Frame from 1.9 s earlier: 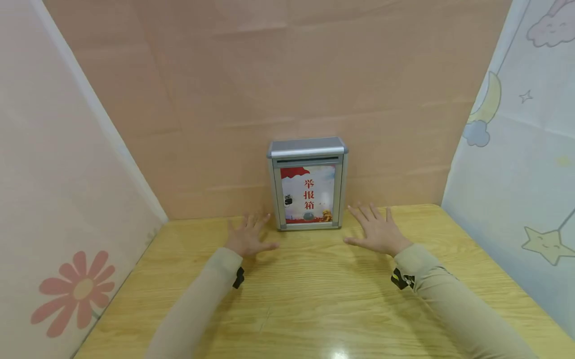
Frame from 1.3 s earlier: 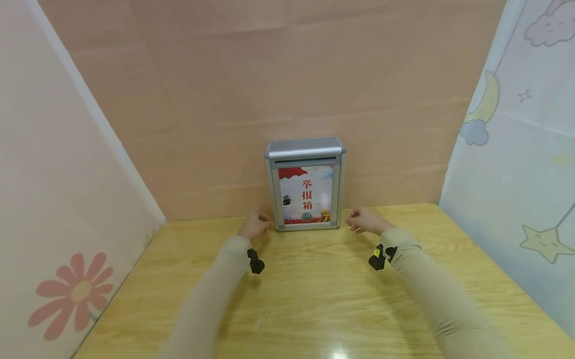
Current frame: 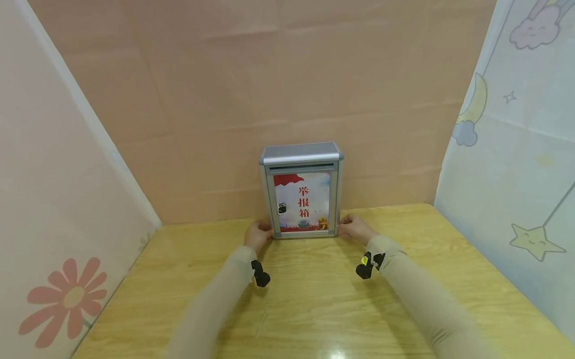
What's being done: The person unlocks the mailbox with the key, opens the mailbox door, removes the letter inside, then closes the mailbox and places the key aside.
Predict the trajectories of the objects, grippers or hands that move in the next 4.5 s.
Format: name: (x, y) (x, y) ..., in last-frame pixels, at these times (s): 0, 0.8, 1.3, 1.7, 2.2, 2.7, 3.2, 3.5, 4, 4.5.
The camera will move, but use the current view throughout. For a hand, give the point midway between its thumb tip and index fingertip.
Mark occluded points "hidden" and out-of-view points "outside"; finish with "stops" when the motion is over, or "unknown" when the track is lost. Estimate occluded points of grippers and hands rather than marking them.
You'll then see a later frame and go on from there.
black-headed key: (282, 209) (282, 209) (282, 209) (282, 209) (282, 210) (283, 208) (283, 208) (282, 209) (282, 212) (287, 221)
right hand: (344, 227) (343, 227) (339, 233) (300, 219) (289, 209) (287, 212) (287, 212) (285, 209) (284, 211) (291, 221)

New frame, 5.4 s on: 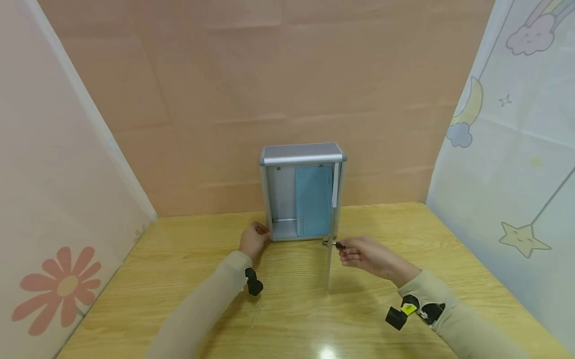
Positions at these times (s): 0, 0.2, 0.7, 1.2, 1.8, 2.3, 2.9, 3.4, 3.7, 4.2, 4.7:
left hand: (272, 235) (272, 235) (272, 235) (272, 235) (272, 235) (272, 235) (272, 236) (302, 225) (302, 201) (300, 201) (304, 206)
right hand: (344, 249) (352, 248) (351, 265) (346, 266) (380, 259) (406, 243) stops

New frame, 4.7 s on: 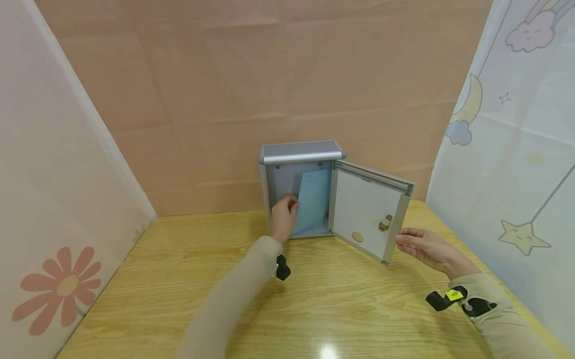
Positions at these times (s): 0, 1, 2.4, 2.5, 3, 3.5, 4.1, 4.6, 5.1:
light blue envelope: (312, 200) (232, 211) (245, 257) (245, 257) (251, 259) stops
left hand: (303, 204) (215, 212) (230, 257) (229, 257) (263, 228) (271, 226) stops
right hand: (408, 239) (408, 238) (407, 238) (407, 238) (408, 239) (408, 238) (395, 248) (377, 257) (370, 244)

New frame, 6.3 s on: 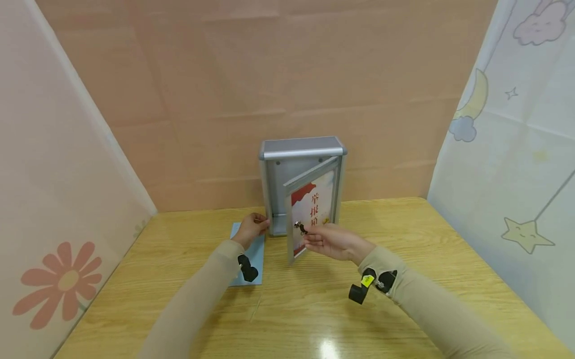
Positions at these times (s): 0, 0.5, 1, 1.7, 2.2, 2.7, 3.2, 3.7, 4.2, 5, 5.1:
black-headed key: (302, 228) (287, 214) (284, 208) stops
right hand: (309, 233) (291, 218) (285, 210) stops

